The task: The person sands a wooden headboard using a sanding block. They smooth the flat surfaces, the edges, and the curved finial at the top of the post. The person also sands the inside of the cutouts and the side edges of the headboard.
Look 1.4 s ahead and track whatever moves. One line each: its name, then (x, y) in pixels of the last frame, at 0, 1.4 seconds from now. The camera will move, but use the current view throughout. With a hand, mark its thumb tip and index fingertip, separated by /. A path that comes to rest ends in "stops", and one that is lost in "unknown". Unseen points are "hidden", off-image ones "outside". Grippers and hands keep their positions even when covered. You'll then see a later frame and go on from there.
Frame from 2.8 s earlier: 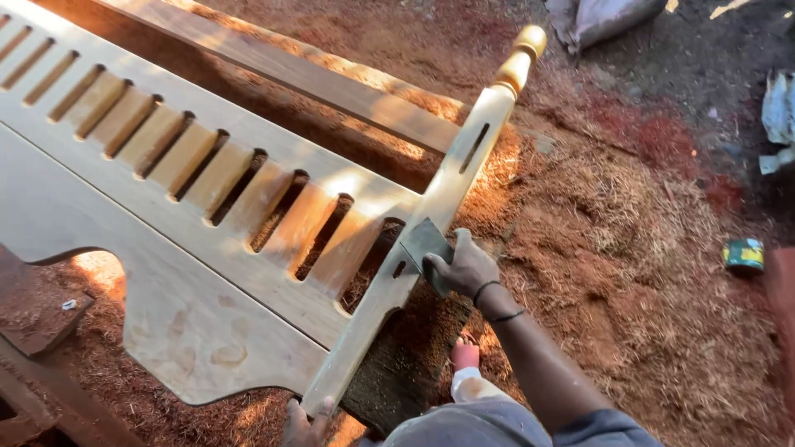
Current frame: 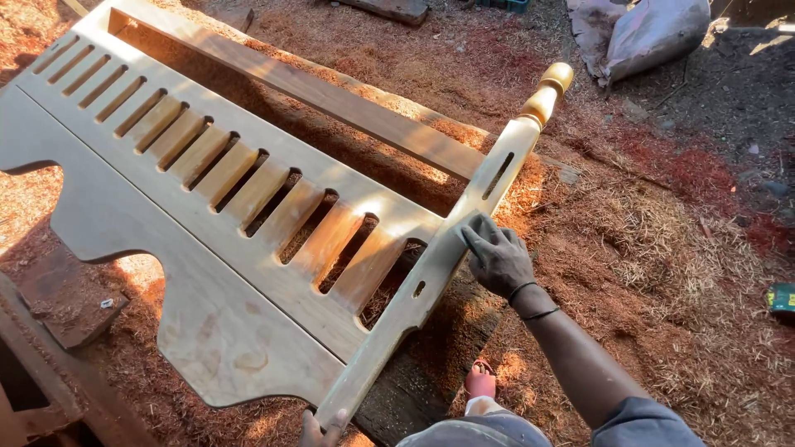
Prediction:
left hand: (344, 428)/(323, 423) (331, 396)/(316, 410)
right hand: (473, 261)/(461, 231) (491, 251)/(463, 225)

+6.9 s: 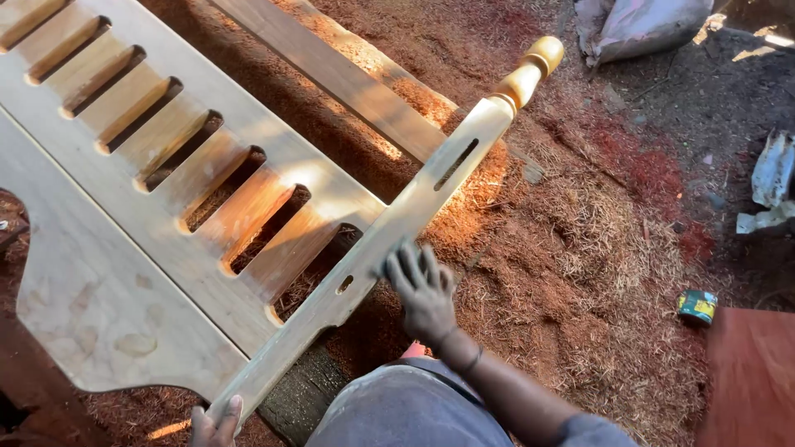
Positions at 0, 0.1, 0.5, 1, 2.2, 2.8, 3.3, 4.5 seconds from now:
grey-green sandpaper piece: (397, 262) (407, 255) (380, 277) (380, 289) (419, 219) (370, 279) (381, 273) (382, 271)
right hand: (420, 288)/(398, 249) (419, 285)/(400, 251) (406, 304)/(378, 268) (399, 313)/(377, 282) (426, 258)/(411, 212) (400, 300)/(363, 274) (397, 306)/(363, 281) (406, 300)/(371, 271)

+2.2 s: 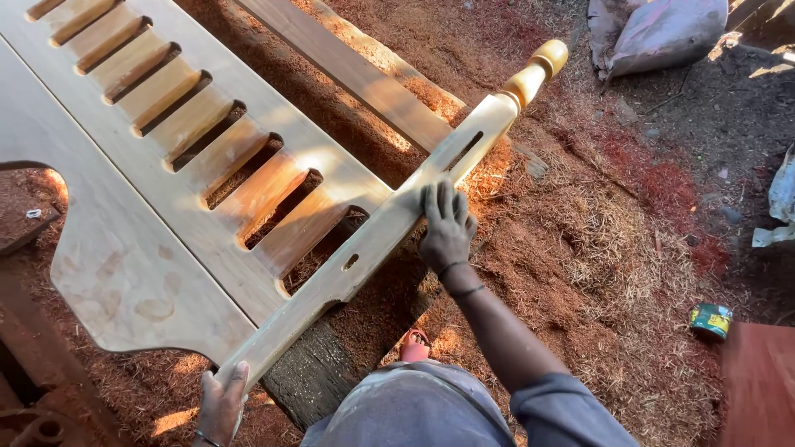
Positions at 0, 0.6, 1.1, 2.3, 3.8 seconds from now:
grey-green sandpaper piece: (434, 197) (383, 250) (394, 245) (395, 245) (406, 220)
left hand: (241, 363)/(231, 371) (242, 363)/(225, 371) (243, 364)/(230, 375) (237, 363)/(225, 373) (246, 352)/(221, 354)
right hand: (439, 237)/(427, 190) (410, 274)/(377, 245) (407, 279)/(376, 251) (416, 274)/(385, 243) (381, 207)/(424, 199)

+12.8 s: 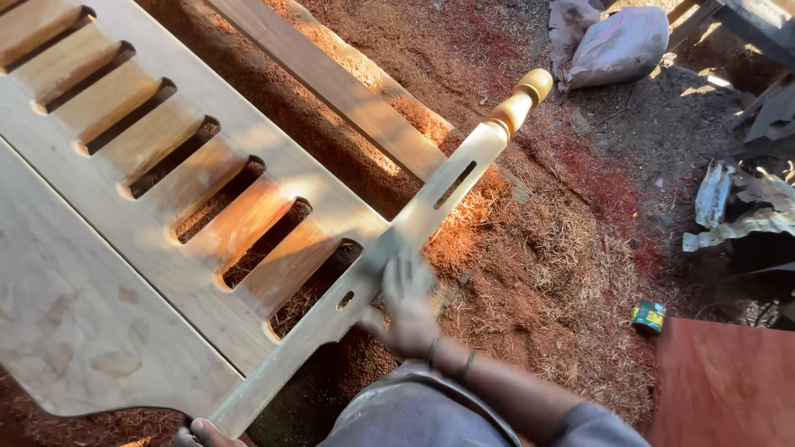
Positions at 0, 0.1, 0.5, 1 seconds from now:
grey-green sandpaper piece: (390, 255) (385, 268) (382, 274) (369, 271)
right hand: (369, 302)/(400, 248) (356, 330)/(389, 270) (358, 323)/(390, 270) (351, 323)/(383, 266)

